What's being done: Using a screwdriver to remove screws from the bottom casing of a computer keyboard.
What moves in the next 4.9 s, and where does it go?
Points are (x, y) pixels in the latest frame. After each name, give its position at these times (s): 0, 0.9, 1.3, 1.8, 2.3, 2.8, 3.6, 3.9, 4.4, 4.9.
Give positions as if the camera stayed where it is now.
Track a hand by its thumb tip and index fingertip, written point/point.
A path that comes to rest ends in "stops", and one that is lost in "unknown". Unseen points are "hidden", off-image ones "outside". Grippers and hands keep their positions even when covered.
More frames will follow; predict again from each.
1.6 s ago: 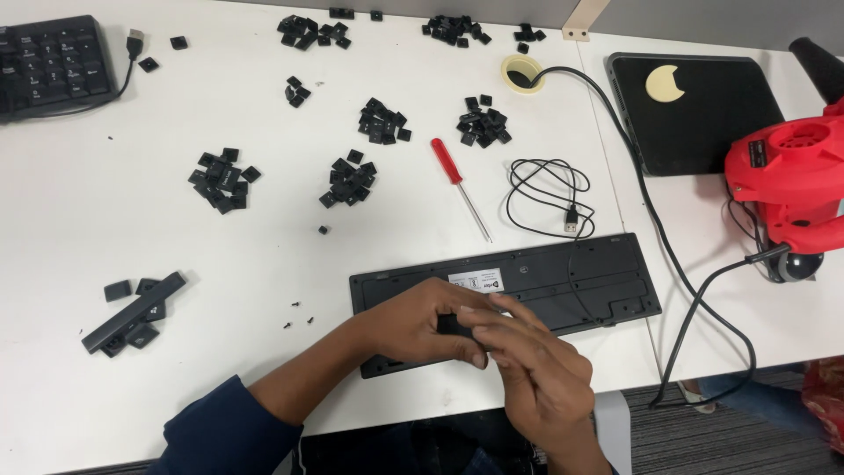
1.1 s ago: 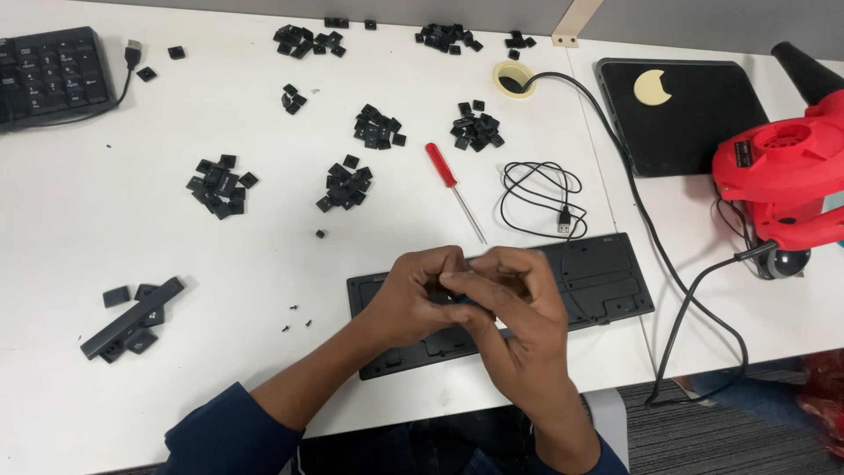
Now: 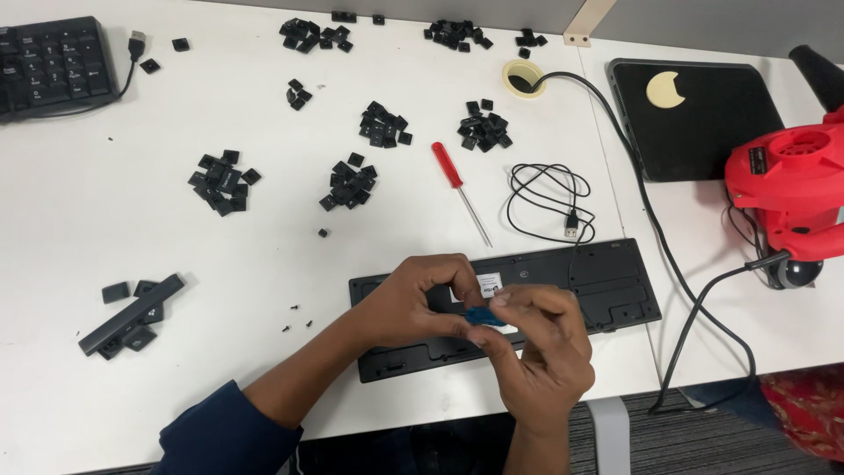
blue-handled screwdriver: (480, 317) (547, 312) (559, 319) (571, 324) (566, 315) (573, 308) (570, 304) (576, 301) (577, 294) (559, 299)
left hand: (478, 338)/(473, 310) (451, 307)/(441, 311) (450, 306)/(444, 295) (334, 290)/(326, 288) (258, 305)/(259, 298) (264, 306)/(265, 294) (546, 302)/(562, 274) (544, 300)/(547, 306) (549, 304)/(550, 302) (546, 321)/(556, 301)
right hand: (470, 334)/(501, 301) (573, 319)/(600, 302) (585, 325)/(613, 311) (604, 332)/(633, 318) (605, 319)/(627, 315) (611, 312)/(636, 310) (590, 305)/(611, 293) (588, 302)/(609, 289) (592, 291)/(610, 276) (568, 290)/(584, 276)

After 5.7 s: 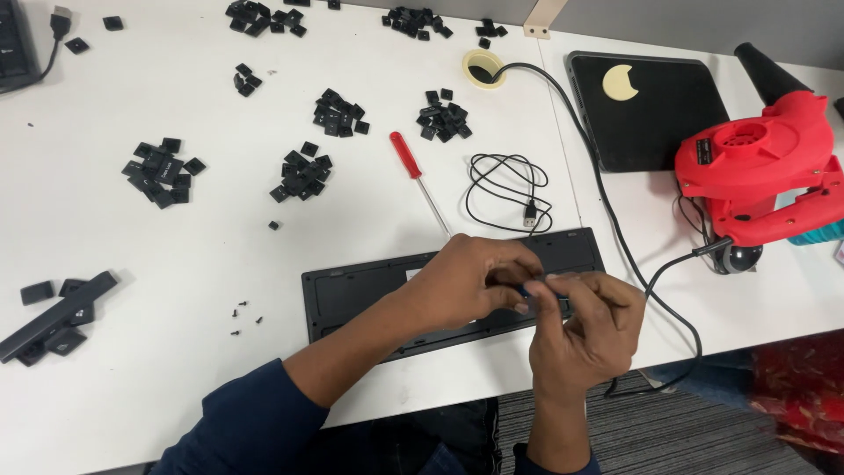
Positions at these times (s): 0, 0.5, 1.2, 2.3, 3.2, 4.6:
blue-handled screwdriver: (534, 285) (533, 282) (534, 291) (529, 288) (569, 308) (443, 344)
left hand: (521, 303)/(538, 277) (523, 303)/(532, 289) (526, 306)/(540, 292) (516, 302)/(528, 286) (478, 306)/(469, 301) (195, 313)/(195, 311)
right hand: (523, 289)/(552, 279) (545, 281)/(548, 254) (554, 291)/(564, 273) (548, 291)/(553, 269) (600, 314)/(630, 304) (464, 342)/(485, 330)

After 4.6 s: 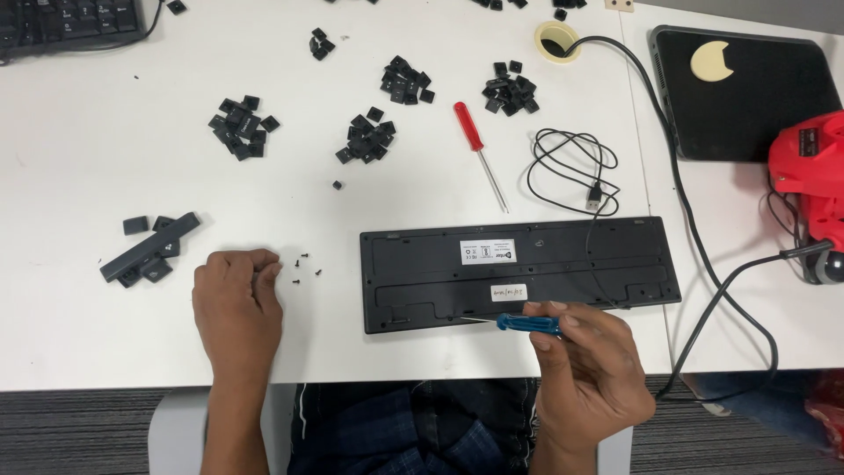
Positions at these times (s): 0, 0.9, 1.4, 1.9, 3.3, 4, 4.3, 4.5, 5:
blue-handled screwdriver: (514, 322) (511, 322) (506, 321) (483, 322) (514, 324) (514, 329) (502, 337) (485, 333) (485, 332)
left hand: (271, 264)/(271, 262) (395, 306)/(403, 289) (492, 332)/(506, 304) (492, 339)/(500, 307) (510, 343)/(506, 320) (511, 348)/(529, 330) (498, 353)/(501, 339) (500, 360)/(482, 326) (491, 350)/(491, 333)
right hand: (536, 324)/(562, 313) (533, 325)/(560, 315) (519, 324)/(540, 314) (494, 335)/(508, 317) (522, 334)/(547, 305) (531, 338)/(536, 316) (484, 371)/(503, 344) (487, 345)/(498, 329) (480, 341)/(499, 321)

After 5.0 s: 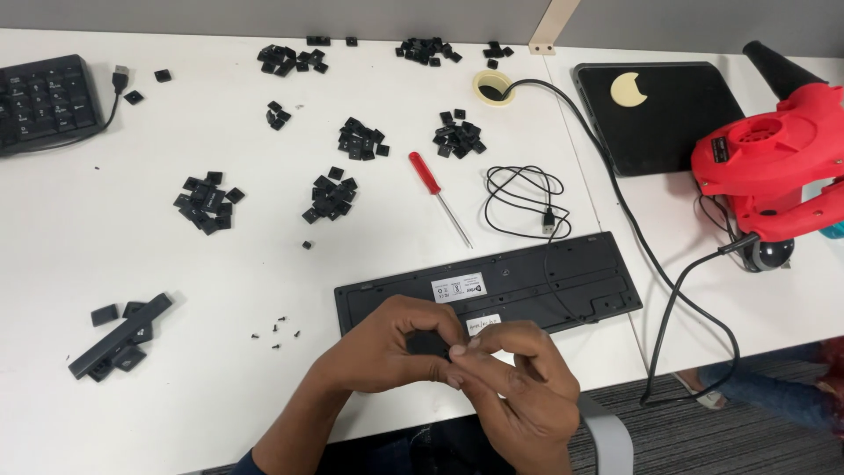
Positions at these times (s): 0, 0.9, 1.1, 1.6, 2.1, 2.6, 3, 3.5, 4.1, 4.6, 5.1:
blue-handled screwdriver: (453, 361) (453, 358) (456, 358) (451, 357) (444, 357) (448, 352) (457, 345) (460, 351) (514, 339) (522, 333) (487, 343)
left hand: (461, 377)/(459, 360) (460, 382)/(467, 371) (463, 377)/(462, 360) (451, 371)/(457, 352) (454, 370)/(445, 345) (414, 368)/(418, 352) (413, 361)/(414, 357) (410, 359)/(407, 362) (413, 367)/(417, 365) (413, 350)/(410, 348) (278, 348)/(269, 346)
right hand: (448, 371)/(460, 349) (455, 366)/(464, 351) (462, 362)/(461, 343) (453, 371)/(447, 347) (451, 361)/(441, 336) (472, 347)/(466, 325) (475, 346)/(489, 323) (485, 352)/(488, 334) (549, 340)/(562, 325) (553, 335)/(570, 320) (524, 339)/(543, 317)

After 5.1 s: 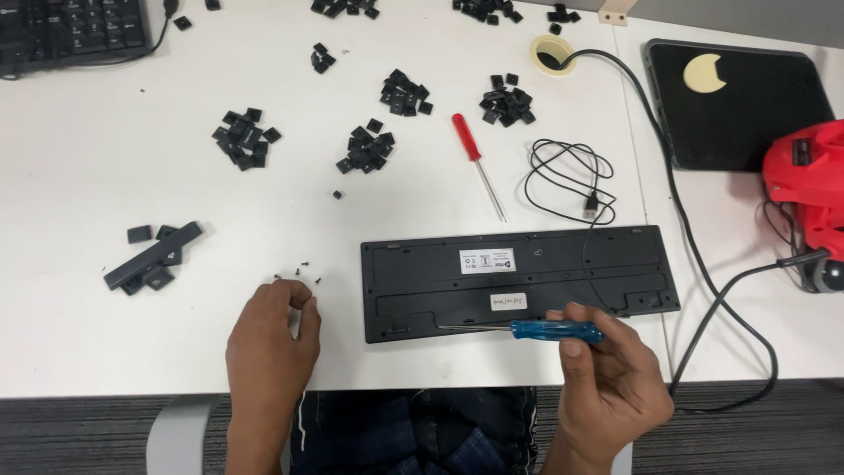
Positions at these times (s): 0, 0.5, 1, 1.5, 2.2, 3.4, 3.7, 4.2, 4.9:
blue-handled screwdriver: (530, 329) (439, 331) (423, 333) (409, 336) (389, 333) hidden hidden hidden (378, 334)
left hand: (315, 303)/(308, 300) (326, 310)/(321, 296) (395, 335)/(408, 316) (391, 337)/(401, 332) (383, 337)/(394, 327) (388, 340)/(387, 330) (397, 346)/(386, 327) (383, 334)/(384, 318) (406, 349)/(394, 322)
right hand: (572, 330)/(597, 309) (463, 337)/(481, 312) (440, 338)/(451, 312) (424, 341)/(428, 320) (385, 350)/(393, 330) (370, 375)/(358, 336) (365, 354)/(355, 338) (366, 359)/(363, 323) (374, 366)/(378, 352)

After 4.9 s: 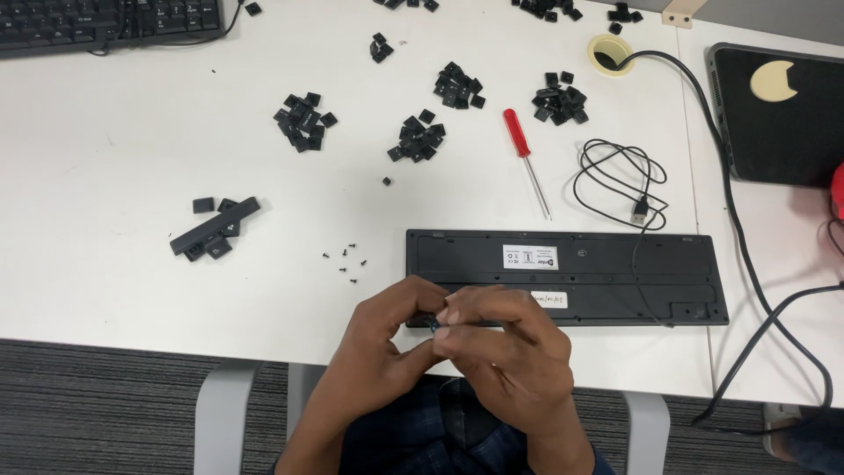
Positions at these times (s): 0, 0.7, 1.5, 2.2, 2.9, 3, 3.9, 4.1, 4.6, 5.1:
blue-handled screwdriver: (434, 323) (445, 332) (477, 330) (723, 366) (835, 461) (829, 454) (647, 343) (625, 321) (676, 360) (688, 397)
black keyboard with white labels on its casing: (564, 278) (564, 278) (564, 278) (564, 278) (576, 290) (566, 286) (522, 273) (521, 266) (531, 274) (536, 278)
black USB cable: (620, 185) (620, 185) (620, 185) (620, 185) (620, 185) (620, 185) (620, 185) (620, 185) (609, 193) (629, 208)
left hand: (457, 341)/(447, 314) (446, 340)/(449, 308) (422, 325)/(415, 325) (358, 290)/(350, 278) (509, 340)/(511, 322) (500, 333)/(501, 314) (537, 328)/(544, 314) (533, 318)/(544, 305) (552, 338)/(557, 316) (556, 336)/(564, 331)
right hand: (432, 353)/(439, 340) (449, 340)/(452, 312) (496, 338)/(506, 321) (792, 400)/(813, 395) outside outside (613, 319)/(631, 311) (603, 303)/(613, 305) (661, 338)/(647, 344) (684, 374)/(674, 379)

